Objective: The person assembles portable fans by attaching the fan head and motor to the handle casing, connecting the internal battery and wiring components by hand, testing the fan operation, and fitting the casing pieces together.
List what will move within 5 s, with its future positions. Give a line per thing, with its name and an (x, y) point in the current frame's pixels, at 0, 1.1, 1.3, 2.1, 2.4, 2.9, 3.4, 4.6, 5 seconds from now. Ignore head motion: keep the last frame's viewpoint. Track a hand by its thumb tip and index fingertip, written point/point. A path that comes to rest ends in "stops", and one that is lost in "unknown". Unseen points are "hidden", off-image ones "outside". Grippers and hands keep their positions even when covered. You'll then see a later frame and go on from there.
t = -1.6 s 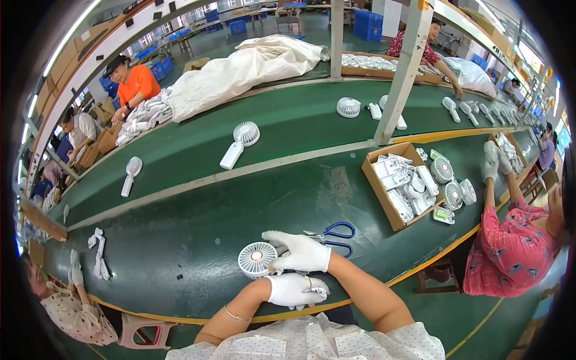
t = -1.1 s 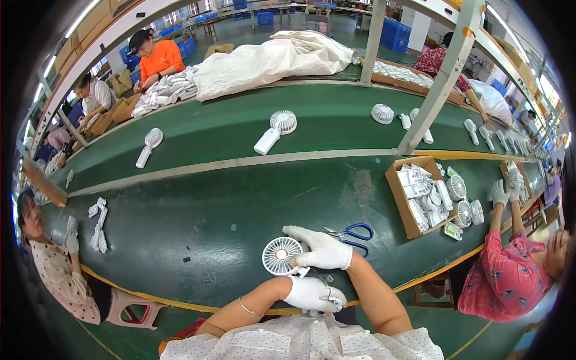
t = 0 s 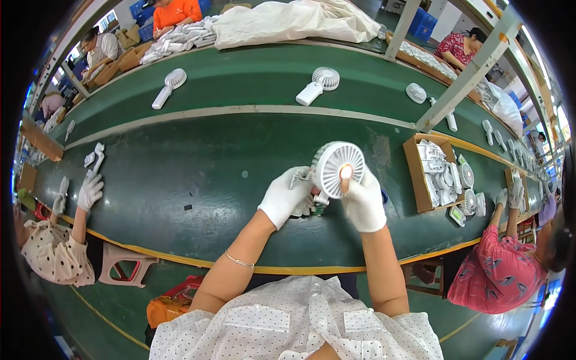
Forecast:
white handheld fan: (335, 173) (310, 164) (310, 164) (309, 165) (305, 166) (302, 166) (303, 168) (295, 157) (281, 153)
left hand: (310, 181)/(311, 173) (302, 182)/(308, 186) (303, 183)/(310, 186) (306, 184)/(312, 191) (300, 175)/(311, 186) (298, 175)/(309, 184) (295, 180)/(305, 185) (300, 186)/(309, 177) (290, 178)/(295, 168)
right hand: (343, 174)/(337, 156) (313, 197)/(306, 183) (312, 198)/(305, 184) (322, 189)/(315, 179) (317, 188)/(314, 176) (314, 190)/(307, 181) (309, 197)/(300, 187) (310, 195)/(304, 186) (375, 168)/(366, 154)

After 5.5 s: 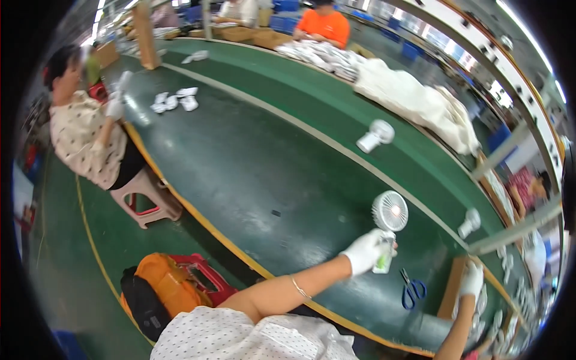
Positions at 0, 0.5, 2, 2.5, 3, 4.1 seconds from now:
white handheld fan: (389, 220) (376, 208) (301, 192) (333, 213) (332, 192) (374, 139)
white plastic handle cover: hidden (388, 258) (318, 230) (332, 248) (321, 230) (363, 145)
left hand: (390, 244)/(393, 240) (379, 238)/(382, 231) (373, 237)/(372, 228) (368, 251)/(373, 237) (367, 215)/(360, 219) (389, 314)/(392, 301)
right hand: (466, 268)/(469, 260) (395, 270)/(396, 260) (367, 258)/(374, 246) (359, 266)/(351, 266) (360, 263)/(340, 263) (357, 266)/(353, 250)

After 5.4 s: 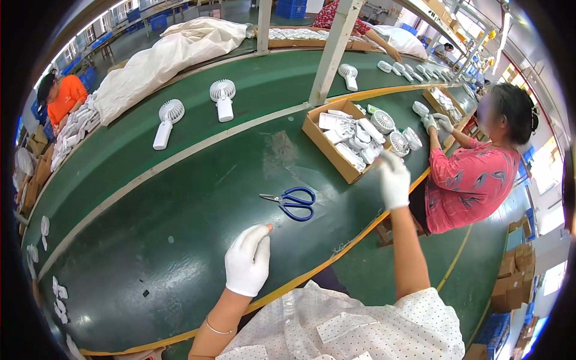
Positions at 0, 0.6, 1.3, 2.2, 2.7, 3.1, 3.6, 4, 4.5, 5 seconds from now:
white handheld fan: (398, 144) (398, 144) (381, 137) (253, 190) (258, 190) (262, 157) (244, 185) (236, 195) (203, 198) (218, 200)
left hand: (262, 238)/(266, 230) (263, 236)/(266, 230) (269, 242)/(268, 225) (257, 229)/(259, 218) (278, 240)/(284, 234) (252, 224)/(261, 214) (220, 214)/(222, 207) (243, 222)/(244, 217) (207, 211)/(218, 214) (220, 216)/(230, 221)
right hand: (381, 162)/(381, 153) (402, 132)/(403, 129) (385, 137)/(375, 138) (265, 193)/(257, 196) (269, 176)/(248, 192) (273, 150)/(249, 152) (258, 189)/(236, 184) (243, 205)/(232, 199) (244, 213)/(225, 212) (240, 220)/(224, 216)

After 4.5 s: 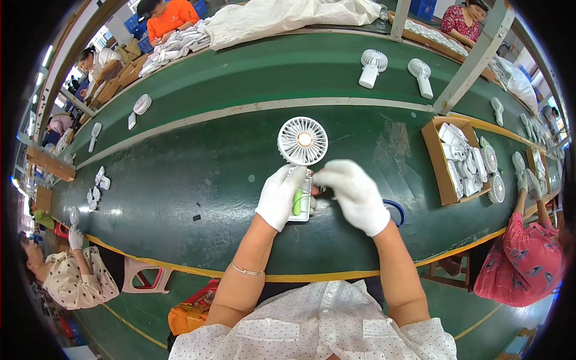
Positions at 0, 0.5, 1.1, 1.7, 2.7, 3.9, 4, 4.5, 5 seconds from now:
white handheld fan: (301, 151) (318, 160) (317, 163) (313, 163) (291, 154) (276, 151) stops
left hand: (302, 167)/(310, 173) (313, 177)/(320, 186) (315, 175)/(326, 183) (307, 173)/(323, 182) (300, 177)/(306, 175) (291, 167)/(301, 163) (292, 168)/(303, 163) stops
right hand: (338, 185)/(321, 176) (332, 190)/(321, 179) (333, 183)/(326, 172) (329, 184)/(319, 176) (309, 190)/(308, 180) (303, 192)/(307, 179) (304, 191)/(308, 182) (310, 185)/(314, 181) (310, 187)/(314, 179)

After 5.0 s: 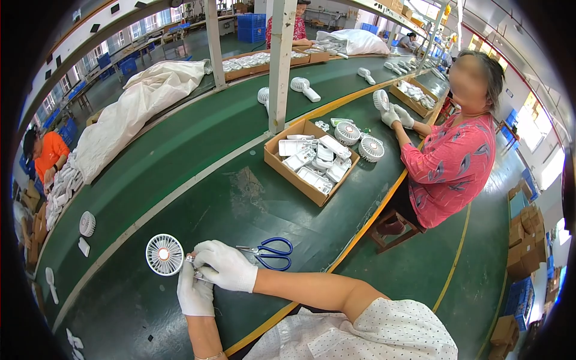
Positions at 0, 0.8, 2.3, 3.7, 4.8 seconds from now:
left hand: (184, 262)/(192, 252) (184, 261)/(190, 253) (184, 263)/(191, 254) (196, 269)/(199, 252) (203, 266)/(203, 253)
right hand: (203, 271)/(201, 263) (199, 276)/(196, 264) (200, 275)/(197, 268) (208, 269)/(203, 264) (213, 264)/(205, 261)

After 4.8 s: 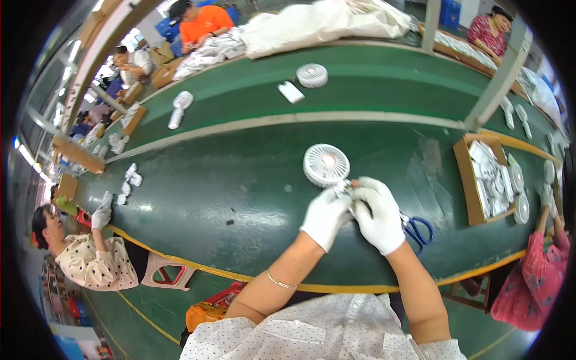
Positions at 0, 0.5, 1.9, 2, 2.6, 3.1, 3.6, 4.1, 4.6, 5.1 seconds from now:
white handheld fan: (329, 171) (328, 170) (333, 172) (333, 172) (340, 170) (341, 173) (352, 172) (347, 174) (340, 172) (337, 177)
blue-handled scissors: (415, 230) (415, 230) (415, 230) (415, 230) (407, 237) (397, 269) (407, 240) (378, 224) (369, 230) (418, 213)
left hand: (349, 196)/(355, 184) (346, 192)/(353, 184) (337, 184)/(348, 179) (335, 181)/(346, 178) (345, 186)/(351, 184) (346, 188)/(352, 184) (359, 191)/(365, 184) (357, 194)/(362, 185) (350, 190)/(354, 184) (342, 188)/(350, 188)
right hand: (361, 201)/(356, 194) (370, 194)/(360, 185) (355, 199)/(350, 190) (355, 201)/(349, 191) (391, 256)/(399, 240) (385, 292)/(392, 273) (404, 250)/(407, 235) (380, 235)/(385, 219) (374, 240)/(378, 221) (419, 249)/(434, 230)

